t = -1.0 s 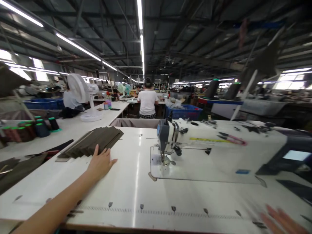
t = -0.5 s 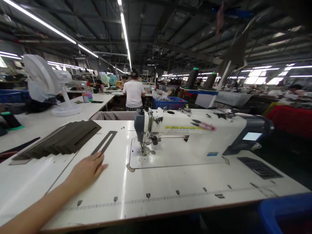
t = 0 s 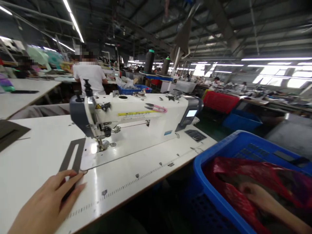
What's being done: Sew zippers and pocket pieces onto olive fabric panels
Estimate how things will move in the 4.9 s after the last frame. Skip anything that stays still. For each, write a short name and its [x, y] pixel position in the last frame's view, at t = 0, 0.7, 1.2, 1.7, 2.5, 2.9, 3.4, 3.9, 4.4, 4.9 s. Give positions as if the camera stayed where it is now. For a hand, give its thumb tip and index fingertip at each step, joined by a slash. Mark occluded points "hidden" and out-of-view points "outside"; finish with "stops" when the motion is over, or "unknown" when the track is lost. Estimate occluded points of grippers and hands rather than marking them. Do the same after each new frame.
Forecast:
olive slotted zipper facing strip: [44, 162] [63, 172] [63, 172] [63, 172] [63, 172] [63, 172] [63, 172] [71, 201] [95, 198] [87, 201]
olive pocket piece with gold zipper: [236, 183] [129, 175] [125, 189] [128, 176] [129, 168] [123, 170] [126, 169] [125, 174] [122, 174] [120, 179]
right hand: [236, 178]/[247, 191] [123, 162]/[134, 165] [132, 167]/[136, 167] [139, 155]/[140, 154] [130, 139]/[134, 139] [120, 156]/[117, 146] [119, 168]/[119, 154] [112, 169]/[107, 162] [110, 169]/[103, 158] [107, 174]/[100, 163]

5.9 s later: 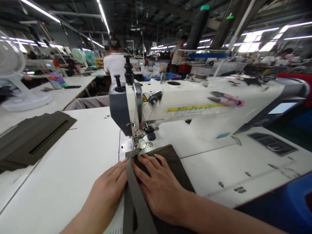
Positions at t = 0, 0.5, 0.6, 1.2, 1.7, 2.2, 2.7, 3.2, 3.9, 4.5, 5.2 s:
olive slotted zipper facing strip: [136, 198] [133, 194] [132, 192] [131, 191] [131, 191] [141, 192] [145, 178] [145, 176] [144, 174] [146, 178] [145, 166]
olive pocket piece with gold zipper: [163, 189] [162, 186] [163, 185] [162, 182] [162, 183] [164, 186] [165, 174] [165, 169] [164, 167] [165, 171] [162, 163]
left hand: [126, 179]/[137, 168] [127, 179]/[136, 170] [127, 179]/[136, 170] [126, 181]/[135, 168] [126, 182]/[134, 169] [129, 177]/[137, 168] [137, 162]/[141, 158] [137, 160]/[141, 156] [136, 160]/[140, 157] [136, 158]/[140, 156] [133, 162]/[140, 158]
right hand: [139, 185]/[131, 163] [135, 177]/[127, 160] [136, 177]/[128, 161] [136, 176]/[129, 159] [137, 177]/[129, 159] [147, 184]/[134, 165] [151, 168]/[139, 155] [150, 167]/[137, 154] [150, 167]/[137, 153] [149, 166]/[138, 153] [150, 164]/[139, 151]

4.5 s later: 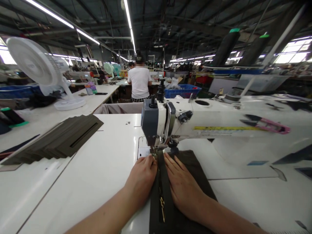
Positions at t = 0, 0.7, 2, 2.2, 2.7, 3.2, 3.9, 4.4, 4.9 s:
olive slotted zipper facing strip: [161, 190] [162, 179] [160, 166] [159, 161] [158, 157] [159, 157] [158, 153] [159, 155] [158, 157]
olive pocket piece with gold zipper: [184, 189] [181, 178] [182, 166] [180, 161] [178, 158] stops
left hand: [154, 168]/[158, 166] [152, 171]/[158, 168] [154, 174]/[158, 171] [153, 167]/[157, 166] [151, 168]/[157, 164] [155, 172]/[152, 175] [156, 177]/[159, 179] [153, 175]/[157, 178] [156, 185]/[156, 186]
right hand: [167, 178]/[156, 162] [169, 177]/[158, 161] [165, 192]/[158, 188] [163, 181]/[157, 181] [160, 170]/[159, 165] [164, 159]/[162, 162] [163, 155]/[160, 158] [165, 151]/[163, 152] [166, 154]/[164, 154]

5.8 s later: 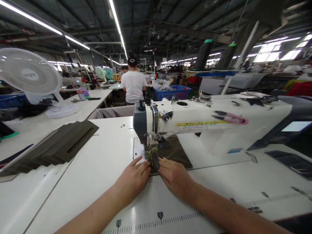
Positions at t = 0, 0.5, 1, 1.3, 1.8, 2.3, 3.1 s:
olive slotted zipper facing strip: [153, 156] [153, 150] [151, 150] [150, 151] [149, 150] [149, 150] [156, 147]
olive pocket piece with gold zipper: [170, 154] [169, 149] [167, 148] [166, 148] [166, 147] [166, 146] [173, 153]
left hand: [148, 171]/[152, 171] [147, 163]/[151, 165] [146, 160]/[150, 160] [145, 159]/[148, 160] [147, 158]/[149, 159] [146, 155]/[148, 158] [149, 164]/[150, 161]
right hand: [158, 169]/[150, 169] [155, 162]/[152, 165] [157, 157]/[152, 154] [155, 157]/[150, 154] [154, 157]/[150, 154] [154, 155]/[151, 154] [163, 170]/[169, 162]

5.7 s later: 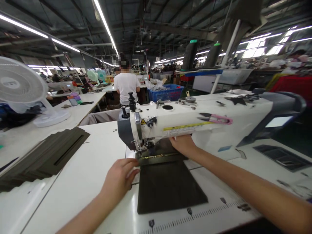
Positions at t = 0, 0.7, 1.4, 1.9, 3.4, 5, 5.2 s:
olive slotted zipper facing strip: [162, 158] [163, 154] [165, 153] [164, 151] [142, 167] [143, 157] [144, 196]
olive pocket piece with gold zipper: [167, 179] [165, 178] [167, 179] [166, 175] [140, 177] [165, 167] [163, 190]
left hand: [139, 168]/[142, 166] [136, 163]/[139, 164] [138, 164]/[140, 165] [138, 162]/[139, 165] [143, 189]/[149, 190] [134, 165]/[138, 168] [134, 202]/[143, 206]
right hand: [165, 137]/[165, 136] [145, 168]/[143, 165] [148, 167]/[144, 159] [147, 164]/[143, 159] [156, 197]/[157, 204] unknown

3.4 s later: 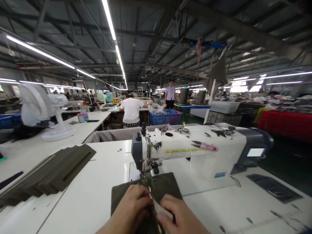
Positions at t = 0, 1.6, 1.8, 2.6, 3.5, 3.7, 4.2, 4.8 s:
olive slotted zipper facing strip: [148, 185] [151, 174] [151, 211] [154, 216] [154, 217] [154, 215] [149, 212] [147, 217]
olive pocket piece with gold zipper: [146, 195] [169, 184] [168, 207] [173, 207] [172, 210] [172, 208] [169, 210] [168, 214]
left hand: [148, 208]/[154, 208] [144, 180]/[146, 183] [143, 216]/[149, 222] [144, 198]/[146, 199] [143, 195]/[146, 196] [143, 194]/[146, 194] [141, 193]/[148, 189] [143, 194]/[148, 190]

